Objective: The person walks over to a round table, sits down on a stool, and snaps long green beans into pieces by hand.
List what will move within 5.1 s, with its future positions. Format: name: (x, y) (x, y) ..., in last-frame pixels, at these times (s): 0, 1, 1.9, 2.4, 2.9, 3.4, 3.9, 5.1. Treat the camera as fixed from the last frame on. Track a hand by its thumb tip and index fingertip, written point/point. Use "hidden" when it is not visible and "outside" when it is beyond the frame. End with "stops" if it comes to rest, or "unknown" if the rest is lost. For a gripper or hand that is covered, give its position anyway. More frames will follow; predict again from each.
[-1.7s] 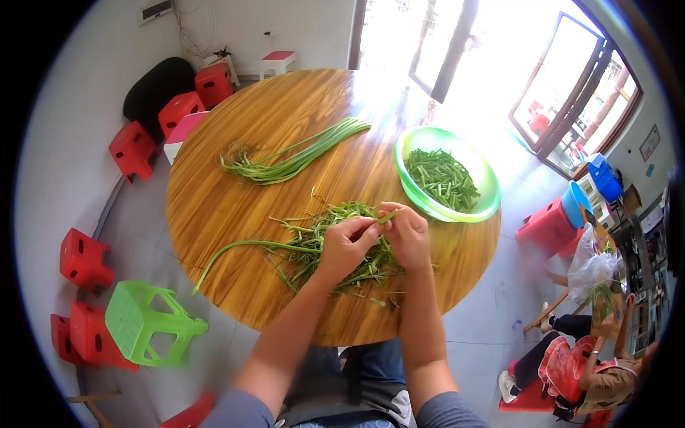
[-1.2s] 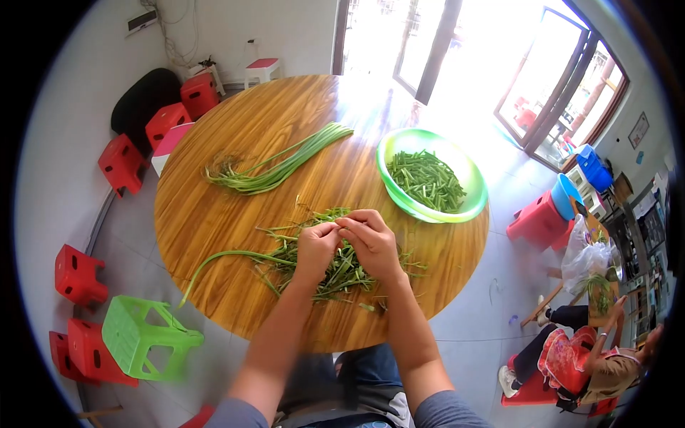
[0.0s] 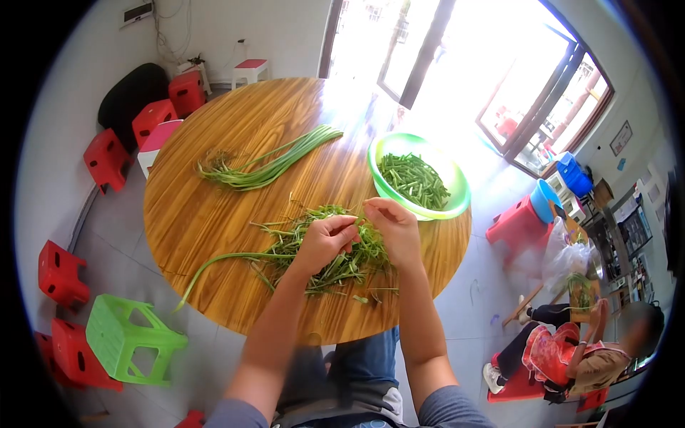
long green bean: (260, 256) (256, 253) (248, 261) (255, 259) (262, 262) (266, 271) (266, 277) (268, 284)
left hand: (355, 228)/(358, 222) (346, 223)/(347, 212) (331, 217)/(336, 220) (324, 202)/(332, 200) (346, 223)/(353, 217) (332, 211)/(336, 203) (323, 207)/(330, 199) (344, 223)/(348, 210)
right hand: (368, 211)/(367, 202) (370, 263)/(370, 253) (342, 214)/(341, 207) (356, 208)/(360, 201) (373, 199)/(378, 186) (342, 217)/(345, 213) (334, 217)/(338, 204) (372, 231)/(373, 219)

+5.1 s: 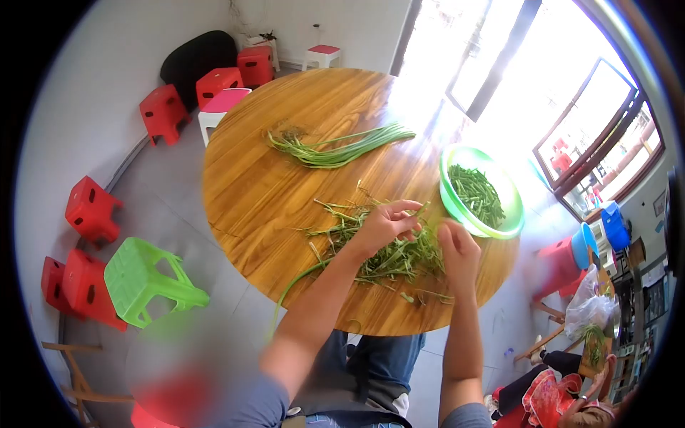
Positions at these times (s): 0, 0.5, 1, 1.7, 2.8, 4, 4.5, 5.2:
long green bean: (325, 262) (333, 256) (334, 261) (320, 267) (376, 260) (376, 265) (379, 260) (372, 261)
left hand: (414, 220)/(420, 208) (408, 220)/(410, 221) (406, 217)/(411, 223) (408, 206)/(414, 208) (397, 200)/(407, 201) (413, 222)/(417, 229) (409, 218)/(411, 230) (400, 199)/(410, 206)
right hand: (438, 233)/(441, 222) (424, 204)/(421, 202) (423, 210)/(422, 204) (432, 210)/(435, 206) (428, 239)/(428, 237) (425, 211)/(424, 205) (419, 214)/(423, 208) (419, 221)/(422, 220)

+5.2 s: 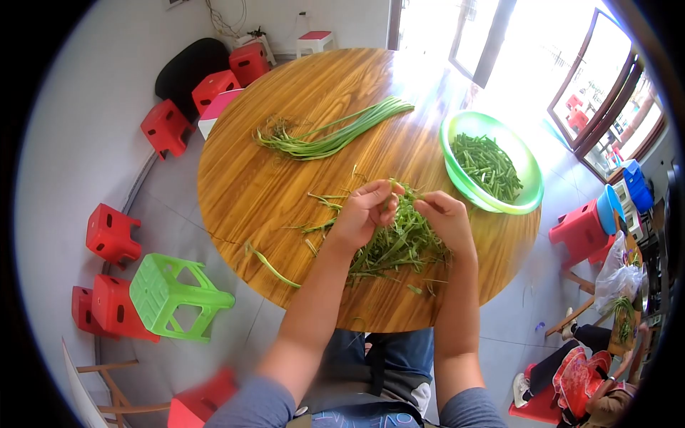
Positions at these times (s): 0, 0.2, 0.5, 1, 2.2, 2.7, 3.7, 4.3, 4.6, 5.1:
long green bean: (364, 257) (367, 256) (370, 257) (387, 270) (378, 288) (397, 290) (389, 274) (399, 276) (395, 259) (402, 281)
left hand: (389, 185)/(402, 191) (398, 193)/(411, 188) (406, 203)/(413, 197) (426, 212)/(434, 220) (420, 203)/(424, 219) (427, 210)/(424, 225) (414, 203)/(425, 205) (421, 211)/(429, 213) (399, 189)/(412, 191) (435, 228)/(442, 232)
right hand: (417, 206)/(421, 203) (455, 179)/(452, 178) (426, 189)/(428, 185) (445, 184)/(452, 185) (459, 192)/(448, 189) (439, 201)/(441, 192) (489, 186)/(502, 172) (431, 220)/(433, 217) (424, 268)/(426, 263) (447, 241)/(451, 228)

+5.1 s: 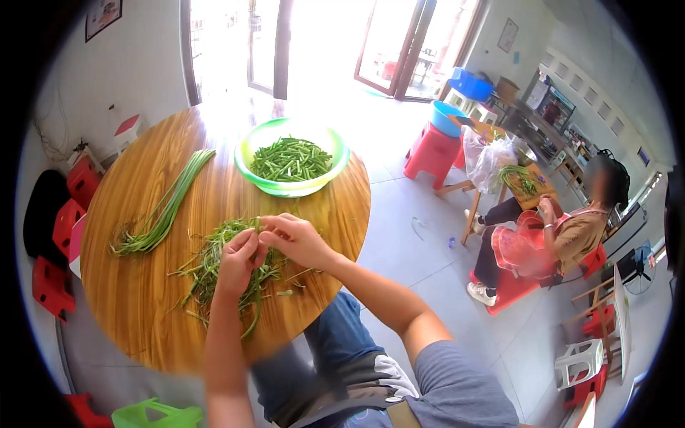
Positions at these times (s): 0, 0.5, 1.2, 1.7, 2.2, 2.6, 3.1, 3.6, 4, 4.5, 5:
long green bean: (258, 291) (257, 293) (245, 295) (242, 282) (252, 280) (259, 272) (245, 274) (245, 280) (255, 284) (251, 284) (242, 283)
left hand: (255, 236)/(264, 236) (265, 237)/(274, 241) (253, 240)/(261, 247) (237, 228)/(251, 227) (252, 236)/(263, 238) (240, 231)/(251, 227) (234, 228)/(245, 223) (256, 237)/(267, 240) (267, 242)/(277, 244) (258, 243)/(265, 247) (243, 229)/(254, 223)
right hand: (265, 239)/(262, 228) (270, 219)/(267, 220) (261, 246)/(246, 239) (282, 237)/(279, 227) (258, 223)/(260, 220) (267, 260)/(267, 255) (278, 243)/(280, 237) (273, 226)/(271, 210) (273, 228)/(271, 223) (258, 251)/(254, 244) (276, 239)/(276, 232)

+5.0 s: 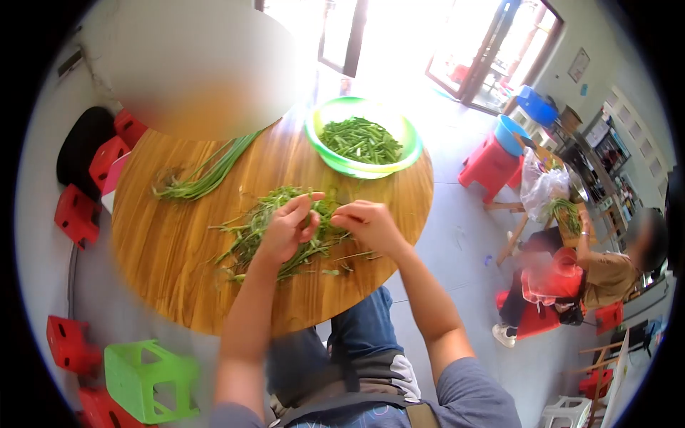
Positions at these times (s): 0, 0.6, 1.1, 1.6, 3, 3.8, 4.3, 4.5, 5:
long green bean: (291, 255) (293, 249) (278, 238) (267, 235) (273, 230) (270, 230) (270, 228) (272, 222) (264, 206)
left hand: (307, 199)/(319, 196) (314, 205)/(321, 213) (280, 195)/(288, 195) (257, 196)/(265, 196) (274, 203)/(282, 195) (270, 201)/(270, 194) (273, 202)/(275, 198) (273, 202)/(277, 205) (246, 193)/(254, 188)
right hand: (340, 218)/(341, 211) (316, 203)/(313, 199) (290, 179)/(292, 176) (271, 197)/(274, 195) (283, 197)/(286, 193) (284, 199)/(287, 197) (282, 201)/(286, 202) (287, 195)/(291, 197) (280, 213)/(278, 212)

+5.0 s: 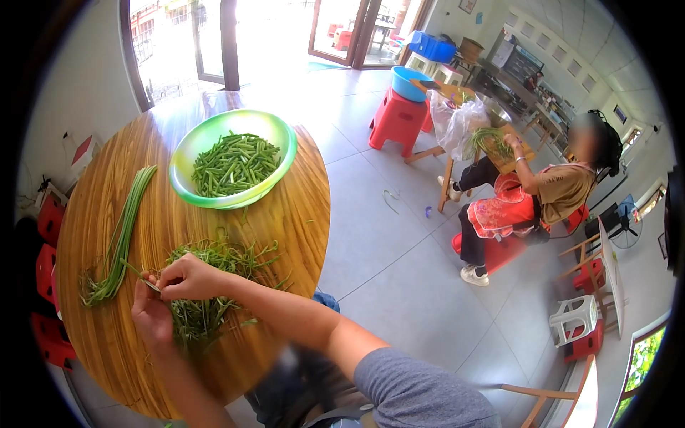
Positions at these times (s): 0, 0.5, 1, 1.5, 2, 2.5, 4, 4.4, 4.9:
long green bean: (156, 289) (138, 293) (169, 295) (176, 294) (177, 291) (175, 292) (177, 293) (171, 290) (169, 289)
left hand: (138, 282)/(143, 272) (121, 287)/(125, 274) (157, 278)/(166, 275) (167, 276)/(178, 278) stops
right hand: (168, 294)/(168, 291) (173, 245)/(174, 251) (158, 264)/(153, 248) (162, 256)/(164, 250) (165, 247)/(167, 254) (162, 253)/(169, 261) (162, 255)/(164, 257) (174, 225)/(163, 244) (164, 253)/(162, 255)

